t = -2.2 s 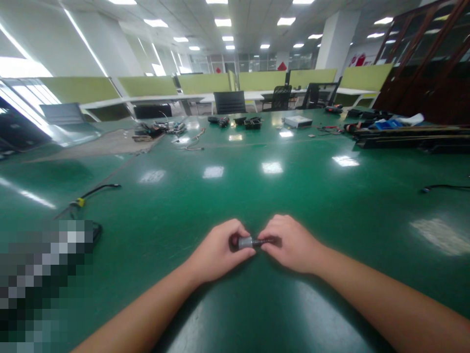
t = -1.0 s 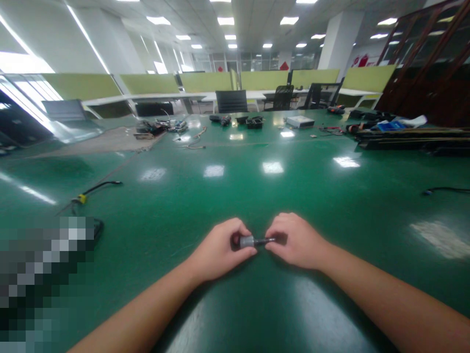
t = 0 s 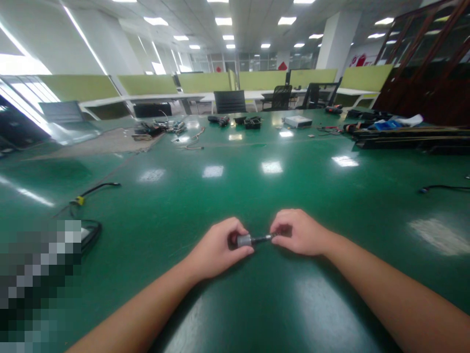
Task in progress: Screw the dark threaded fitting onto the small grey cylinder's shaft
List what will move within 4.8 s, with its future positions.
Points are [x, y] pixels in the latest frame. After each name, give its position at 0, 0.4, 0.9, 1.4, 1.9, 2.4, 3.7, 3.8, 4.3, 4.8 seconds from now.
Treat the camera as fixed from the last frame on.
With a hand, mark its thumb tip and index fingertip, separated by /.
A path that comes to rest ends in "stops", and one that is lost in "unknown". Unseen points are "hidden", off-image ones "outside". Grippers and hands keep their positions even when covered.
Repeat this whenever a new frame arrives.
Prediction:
right hand: [272, 241]/[271, 239] [260, 247]/[256, 243] [261, 245]/[257, 244] [263, 245]/[258, 244] [265, 245]/[260, 244] [266, 246]/[265, 243] [276, 243]/[274, 241] [270, 245]/[268, 243] [259, 247]/[257, 243] [260, 247]/[257, 245]

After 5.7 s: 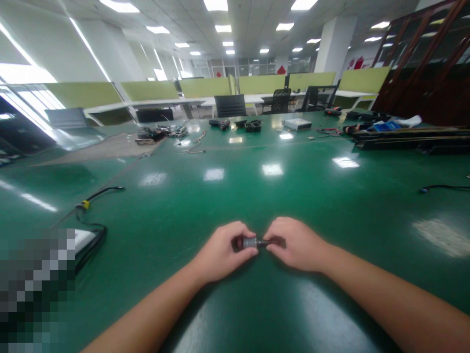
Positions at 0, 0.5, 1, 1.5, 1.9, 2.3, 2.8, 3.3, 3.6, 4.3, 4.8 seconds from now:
right hand: [270, 247]/[267, 246] [276, 245]/[274, 245] [284, 240]/[281, 240] [282, 243]/[279, 243] [262, 247]/[258, 244] [263, 250]/[261, 247] [264, 249]/[262, 247] [267, 248]/[266, 247] [267, 249]/[266, 247] [269, 248]/[269, 246] [273, 247]/[272, 245]

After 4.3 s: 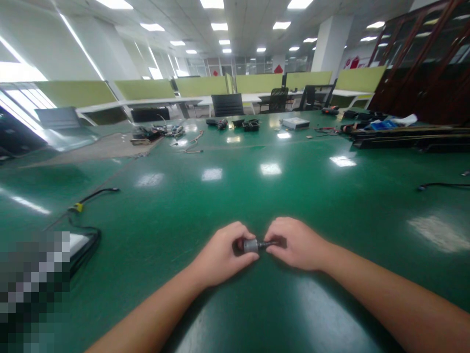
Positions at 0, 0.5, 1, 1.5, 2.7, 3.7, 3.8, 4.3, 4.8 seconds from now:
right hand: [269, 250]/[269, 247] [273, 249]/[272, 247] [277, 247]/[276, 245] [287, 241]/[284, 241] [265, 251]/[262, 247] [267, 249]/[264, 248] [267, 250]/[264, 247] [269, 249]/[268, 247] [275, 249]/[274, 246]

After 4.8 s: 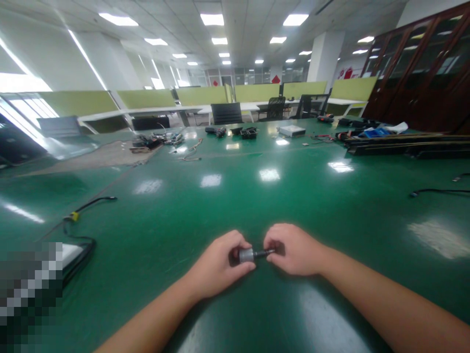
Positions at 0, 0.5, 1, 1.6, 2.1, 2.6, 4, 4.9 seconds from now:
right hand: [271, 258]/[269, 254] [276, 256]/[273, 252] [281, 252]/[279, 249] [260, 262]/[255, 255] [260, 262]/[256, 257] [261, 262]/[256, 258] [272, 258]/[270, 255] [272, 256]/[272, 253]

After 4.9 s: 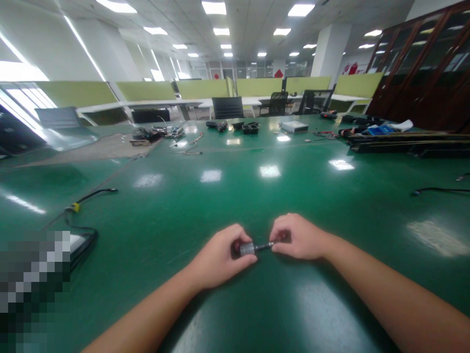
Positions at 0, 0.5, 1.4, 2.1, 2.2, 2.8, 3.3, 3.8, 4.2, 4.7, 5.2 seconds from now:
right hand: [273, 250]/[273, 247] [258, 248]/[252, 237] [261, 252]/[258, 246] [262, 253]/[258, 251] [262, 253]/[258, 251] [267, 252]/[263, 250] [275, 250]/[271, 249] [280, 248]/[277, 247] [282, 247]/[279, 245] [258, 254]/[255, 249] [260, 255]/[257, 251]

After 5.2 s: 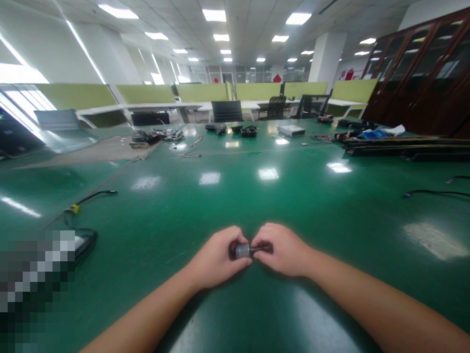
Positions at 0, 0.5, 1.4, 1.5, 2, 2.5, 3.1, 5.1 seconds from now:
right hand: [256, 255]/[254, 252] [259, 254]/[257, 253] [266, 254]/[263, 252] [266, 254]/[263, 252] [271, 253]/[267, 251] [280, 247]/[276, 245] [266, 255]/[263, 251] unknown

